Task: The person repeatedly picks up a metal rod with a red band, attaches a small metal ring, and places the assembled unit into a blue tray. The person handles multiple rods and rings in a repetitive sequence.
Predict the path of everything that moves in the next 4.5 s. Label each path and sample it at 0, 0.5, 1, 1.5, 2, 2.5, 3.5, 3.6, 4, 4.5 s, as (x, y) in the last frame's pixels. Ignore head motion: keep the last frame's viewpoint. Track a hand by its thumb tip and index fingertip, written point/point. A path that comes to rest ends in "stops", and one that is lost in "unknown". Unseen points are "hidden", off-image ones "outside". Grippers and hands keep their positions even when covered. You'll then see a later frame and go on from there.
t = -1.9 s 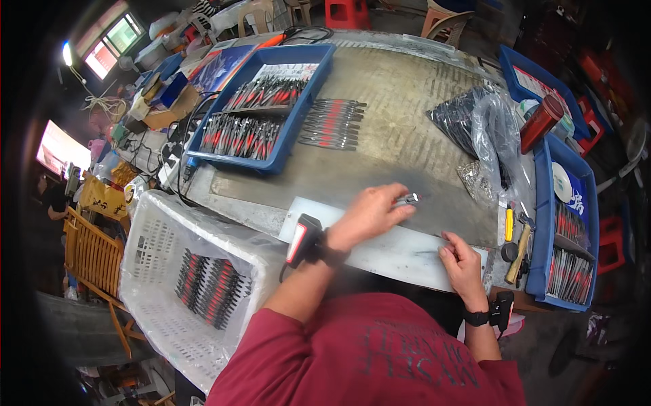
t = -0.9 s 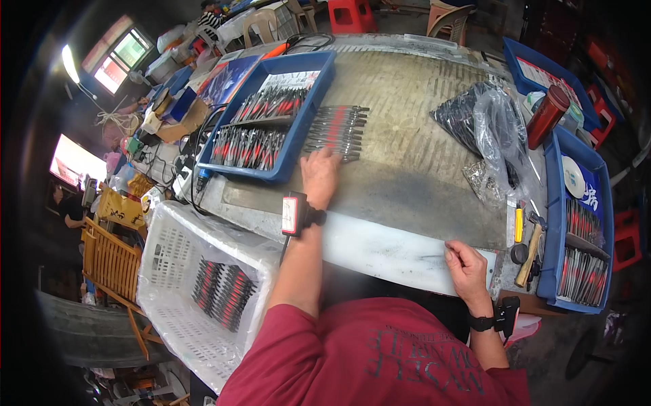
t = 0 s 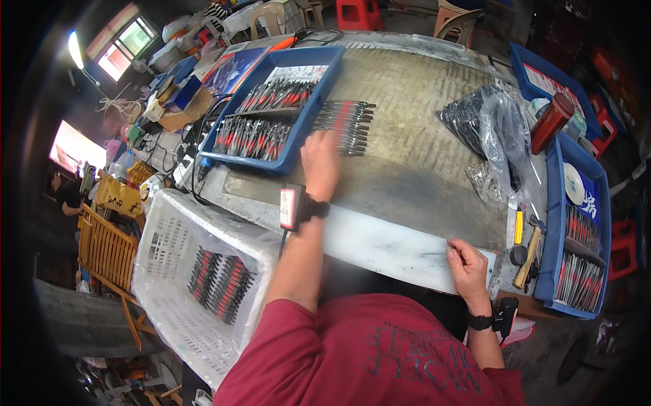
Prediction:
flat metal rod with red band: hidden hidden hidden hidden (442, 181) (443, 204) (445, 234) stops
flat metal rod with red band: hidden hidden hidden hidden hidden (464, 225) (552, 265) (552, 266) (552, 267) hidden
left hand: (330, 145)/(335, 137) (284, 122)/(282, 121) (282, 140)/(279, 139) (289, 95)/(286, 99) (451, 172)/(447, 181) (443, 208)/(447, 198) (442, 239)/(446, 230) (445, 242)/(449, 233) stops
right hand: (449, 250)/(451, 242) (452, 252)/(453, 243) (454, 252)/(455, 244) (453, 250)/(453, 243) (460, 238)/(455, 236) (470, 243)/(469, 247) (553, 276)/(553, 275) (554, 277)/(553, 277) (550, 277)/(553, 277) (581, 306)/(583, 311)

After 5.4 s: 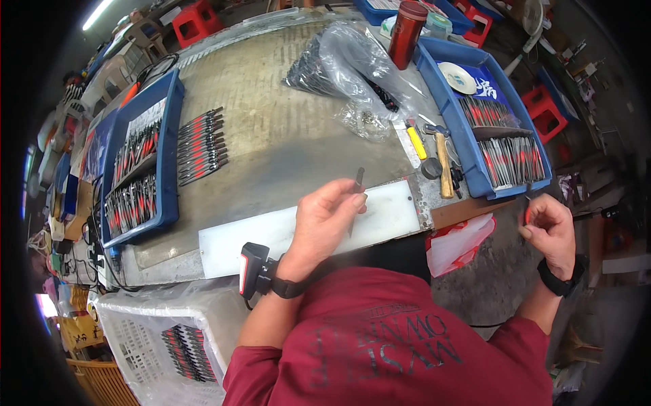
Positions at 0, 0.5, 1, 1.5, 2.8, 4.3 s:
flat metal rod with red band: (355, 199) (336, 196) (338, 205) (335, 202) (336, 209) (334, 193)
flat metal rod with red band: (528, 211) (358, 187) (339, 199) (339, 198) (338, 205) (337, 193)
left hand: (361, 198)/(360, 188) (331, 181)/(337, 178) (327, 182)/(333, 184) (326, 180)/(333, 187) (342, 202)/(337, 208) (338, 197)/(330, 194)
right hand: (521, 228)/(529, 221) (357, 205)/(365, 195) (343, 207)/(337, 205) (344, 206)/(336, 204) (353, 183)/(356, 182) (398, 106)/(390, 103)

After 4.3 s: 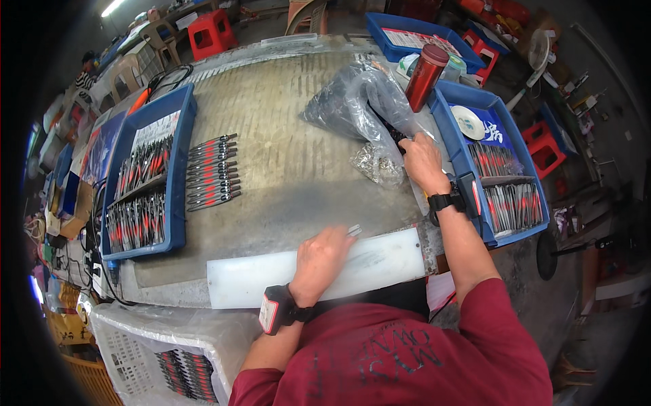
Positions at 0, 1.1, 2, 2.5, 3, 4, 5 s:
flat metal rod with red band: (346, 235) (350, 240) (362, 250) (360, 252) (368, 259) stops
flat metal rod with red band: (349, 236) (353, 243) (364, 252) (363, 254) (369, 262) hidden hidden
small black clip: hidden (379, 219) (377, 242) (373, 247) (376, 256) stops
left hand: (350, 240)/(342, 236) (355, 249)/(345, 242) (359, 258)/(356, 248) (358, 260)/(355, 251) (362, 267)/(359, 257) (367, 267)/(358, 258) (367, 263)/(361, 254)
right hand: (410, 150)/(403, 146) (389, 205)/(387, 207) (389, 229)/(385, 231) (382, 241)/(380, 239) (381, 260)/(380, 249) (381, 260)/(379, 247) (382, 255)/(382, 244)

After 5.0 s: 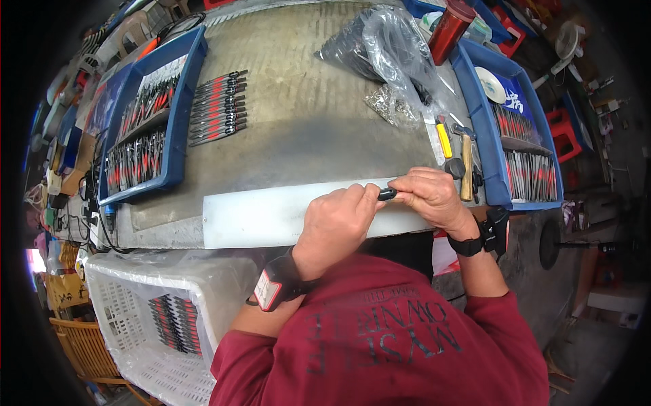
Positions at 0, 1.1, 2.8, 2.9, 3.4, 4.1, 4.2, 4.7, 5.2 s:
flat metal rod with red band: (378, 195) (361, 188) stops
small black clip: (388, 194) (369, 186) stops
small metal pin: hidden (403, 111) (378, 164) (376, 168) (374, 180) hidden hidden hidden hidden
left hand: (376, 204)/(371, 193) (361, 198)/(353, 192) (363, 197)/(352, 196) (363, 197)/(352, 196) (366, 196)/(353, 195) (365, 196)/(353, 194) (363, 195)/(353, 195) stops
right hand: (393, 198)/(393, 186) (406, 114)/(405, 113) (382, 162)/(381, 163) (378, 171)/(379, 172) (377, 180)/(377, 178) (387, 177)/(387, 170) (403, 150)/(402, 144) (406, 116)/(404, 115) (401, 117)/(402, 117)

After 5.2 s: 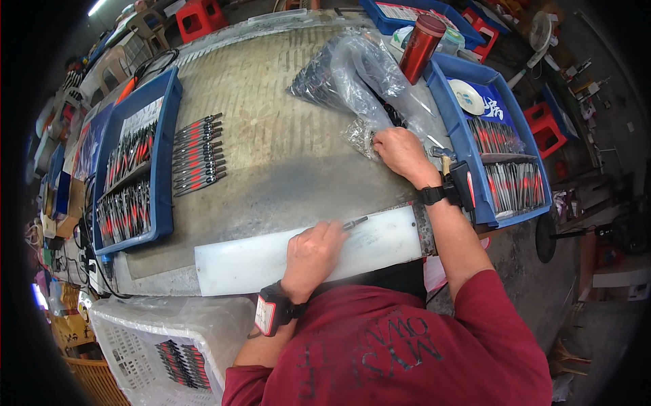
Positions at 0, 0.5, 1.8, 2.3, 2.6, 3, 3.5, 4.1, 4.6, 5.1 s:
small metal ring fastener: (373, 142) (382, 140) (363, 215) (365, 216) (360, 216) (358, 217) (356, 218) hidden hidden (359, 215)
left hand: (344, 236)/(335, 234) (346, 234)/(337, 232) (349, 233)/(341, 226) (349, 232)/(340, 228) (349, 232)/(340, 228) (349, 234)/(339, 229) (348, 232)/(338, 229) (347, 230)/(337, 228) (347, 227)/(337, 224) (349, 226)/(342, 218)
right hand: (378, 145)/(380, 144) (383, 143)/(384, 142) (365, 215)/(366, 211) (370, 219)/(369, 216) (365, 221)/(364, 218) (365, 223)/(363, 220) (365, 216)/(367, 205) (353, 220)/(351, 214) (355, 212)/(351, 208) (367, 219)/(357, 207)

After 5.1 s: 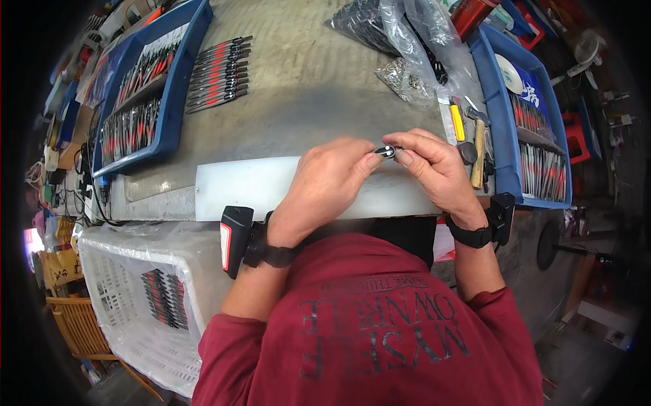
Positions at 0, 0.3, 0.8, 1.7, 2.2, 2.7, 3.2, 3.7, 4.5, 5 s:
flat metal rod with red band: (375, 152) (378, 166) (384, 177) (378, 183) (372, 176) (374, 180) (376, 186) (375, 188) (376, 185) (378, 183)
small black clip: (387, 151) (387, 163) (389, 177) (383, 181) (380, 174) (380, 178) stops
left hand: (376, 159)/(369, 151) (377, 154)/(361, 170) (382, 170)/(363, 180) (379, 174)/(360, 180) (372, 159)/(351, 182) (376, 169)/(356, 182) (378, 173)/(359, 186) (377, 179)/(360, 187) (380, 175)/(359, 185) (379, 174)/(362, 182)
right hand: (398, 154)/(388, 141) (394, 168)/(386, 153) (392, 182)/(391, 173) (384, 186)/(387, 176) (385, 180)/(387, 170) (383, 184)/(387, 176) (386, 187)/(387, 179) stops

